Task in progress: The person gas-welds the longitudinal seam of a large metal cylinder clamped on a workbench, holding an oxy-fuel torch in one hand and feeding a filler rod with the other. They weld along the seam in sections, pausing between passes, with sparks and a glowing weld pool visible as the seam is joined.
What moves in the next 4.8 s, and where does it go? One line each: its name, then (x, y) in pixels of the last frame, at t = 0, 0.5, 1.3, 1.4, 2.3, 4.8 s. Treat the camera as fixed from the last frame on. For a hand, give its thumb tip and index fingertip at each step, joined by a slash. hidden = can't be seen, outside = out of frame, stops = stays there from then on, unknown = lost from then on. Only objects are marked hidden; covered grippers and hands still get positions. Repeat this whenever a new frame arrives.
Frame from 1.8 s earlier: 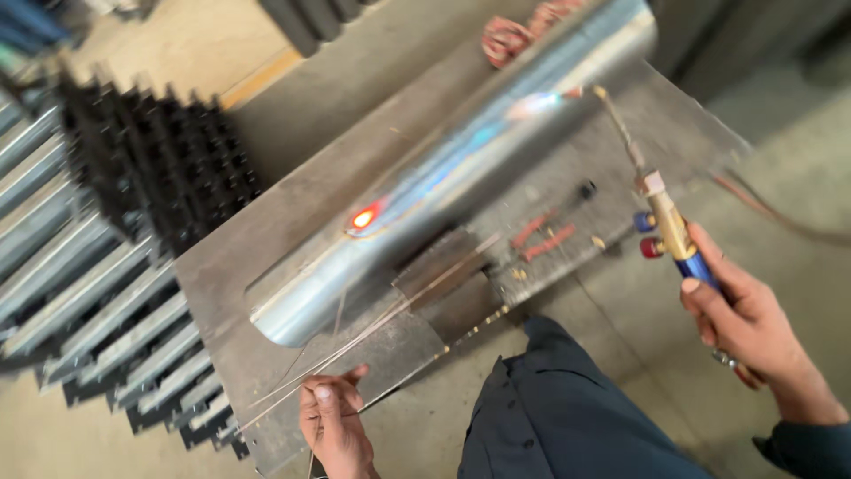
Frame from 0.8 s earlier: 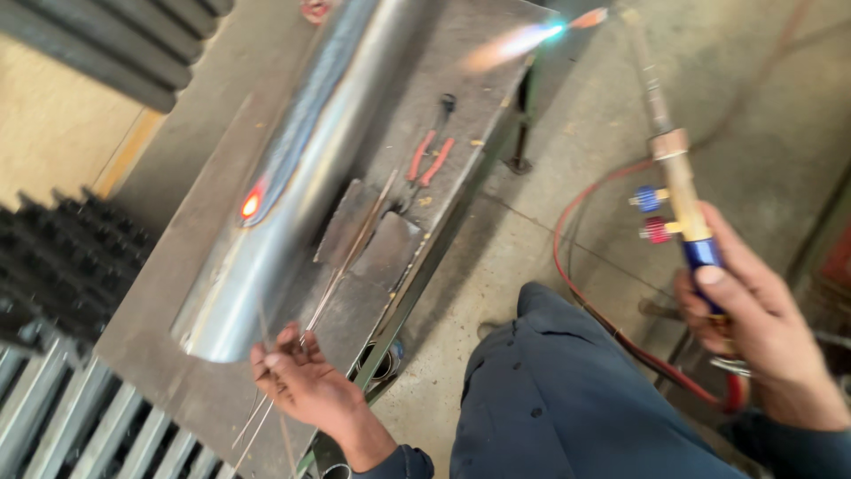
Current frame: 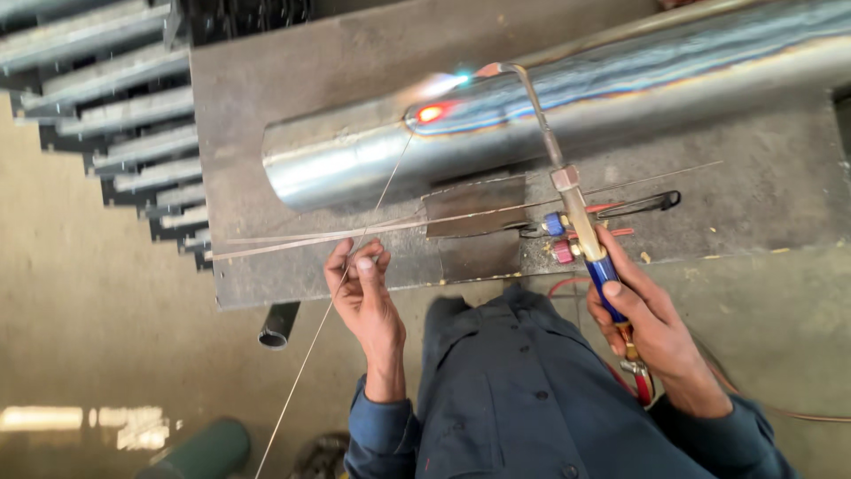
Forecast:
brass welding torch with blue handle: (580, 222) (537, 204) (557, 154) (552, 159) (597, 142) (567, 146)
thin filler rod: (342, 282) (343, 273) (359, 256) (355, 264) (357, 260) hidden
left hand: (364, 260)/(349, 243) (367, 258)/(350, 239) (390, 262)/(360, 243) (384, 263)/(359, 240) (377, 249)/(357, 237) unknown
right hand: (610, 287)/(601, 231) (562, 268)/(559, 212) (600, 207)/(576, 165) (590, 217)/(572, 172) (643, 197)/(615, 144) (554, 189)/(553, 127)

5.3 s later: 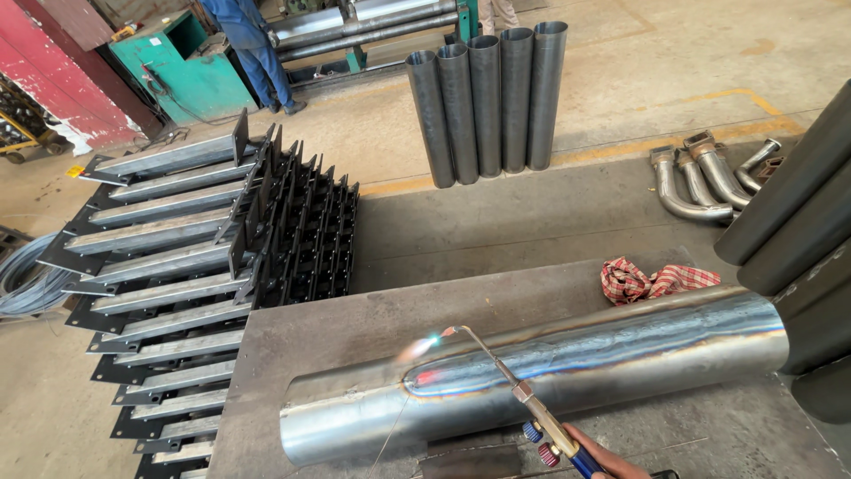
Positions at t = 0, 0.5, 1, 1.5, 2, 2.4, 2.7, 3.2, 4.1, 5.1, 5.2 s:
brass welding torch with blue handle: (547, 423) (548, 430) (554, 437) (556, 441) (559, 441) (555, 445) (552, 441) (534, 436) stops
right hand: (581, 462)/(553, 414) outside/(572, 441) outside/(579, 449) outside/(580, 445) outside/(578, 442) outside/(578, 447) outside/(579, 445) outside/(559, 440) outside/(560, 444) stops

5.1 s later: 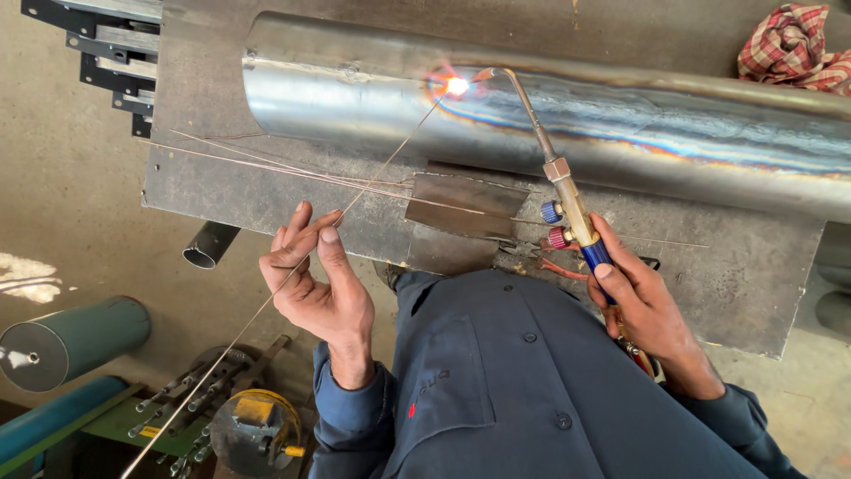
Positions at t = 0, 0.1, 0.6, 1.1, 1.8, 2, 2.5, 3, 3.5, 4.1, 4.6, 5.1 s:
left hand: (328, 229)/(319, 239) (327, 229)/(317, 239) (325, 231)/(315, 243) (322, 233)/(314, 241) (332, 228)/(325, 235) (332, 226)/(322, 235) (335, 222)/(326, 230) (332, 219)/(326, 228) (333, 218)/(324, 228) stops

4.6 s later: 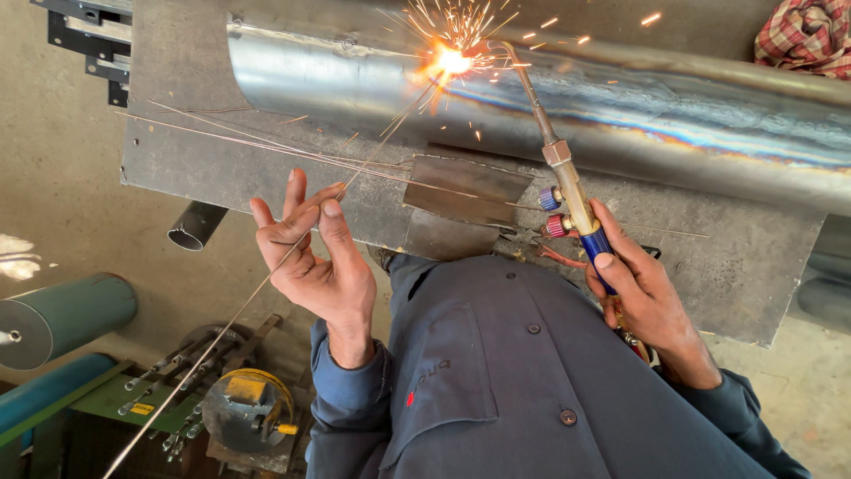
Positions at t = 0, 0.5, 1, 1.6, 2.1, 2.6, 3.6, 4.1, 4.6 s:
brass welding torch with blue handle: (572, 190) (568, 190) (572, 190) (568, 189) (565, 188) (563, 186) (573, 193) (579, 192) (542, 202)
thin filler rod: (278, 265) (274, 267) (272, 267) (269, 268) (268, 267) (264, 268) (305, 219) (313, 204) (252, 243)
left hand: (330, 203)/(320, 212) (330, 200)/(319, 210) (329, 198)/(319, 208) (329, 196)/(318, 205) (328, 192)/(318, 202) (327, 191)/(316, 200) (324, 191)/(315, 198) (315, 207)/(311, 197) (276, 226)/(287, 208)
right hand: (601, 259)/(596, 203) (597, 258)/(592, 204) (601, 259)/(595, 204) (597, 256)/(592, 202) (595, 255)/(590, 201) (593, 252)/(589, 199) (610, 260)/(595, 201) (615, 262)/(600, 200) (553, 282)/(560, 220)

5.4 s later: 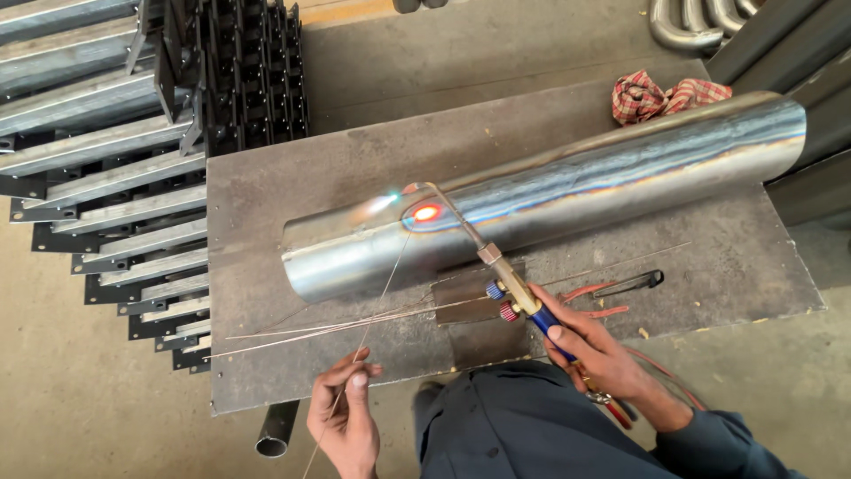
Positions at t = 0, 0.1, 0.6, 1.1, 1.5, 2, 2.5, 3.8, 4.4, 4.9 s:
brass welding torch with blue handle: (512, 283) (510, 278) (505, 274) (523, 275) (524, 271) (527, 260) (529, 258) (538, 267) stops
thin filler rod: (356, 355) (361, 350) (364, 342) (365, 363) (375, 343) (374, 336) (384, 321) (359, 383) (350, 387) (348, 388)
left hand: (359, 376)/(361, 370) (360, 377)/(360, 369) (365, 366)/(365, 359) (377, 363)/(377, 357) (375, 368)/(373, 363) (368, 359)/(356, 356) (365, 359)/(330, 349) (364, 371)/(354, 377) (355, 371)/(345, 385) (351, 371)/(342, 390)
right hand: (552, 332)/(532, 287) (553, 328)/(534, 284) (548, 320)/(528, 279) (561, 321)/(543, 277) (571, 312)/(544, 273) (575, 299)/(549, 262) (576, 296)/(552, 259) (583, 307)/(561, 273) stops

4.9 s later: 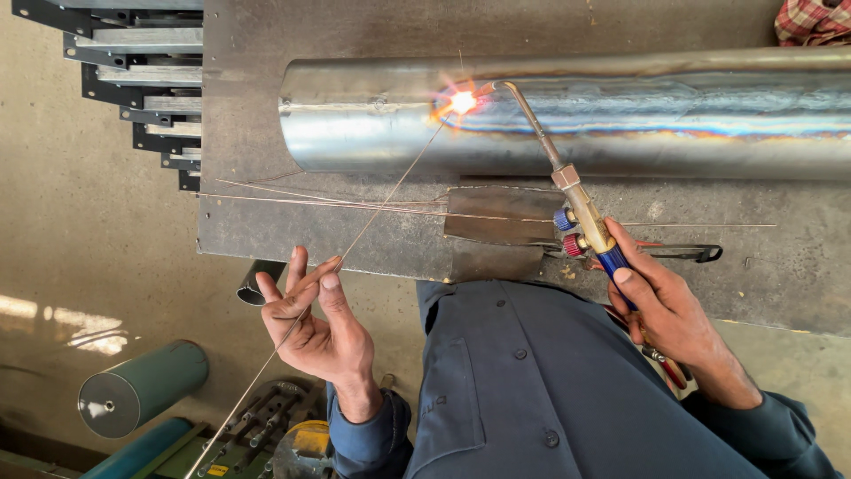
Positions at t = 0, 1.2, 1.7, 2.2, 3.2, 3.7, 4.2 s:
left hand: (326, 274)/(312, 291) (332, 266)/(317, 279) (332, 264)/(319, 275) (330, 263)/(318, 274) (330, 257)/(317, 270) stops

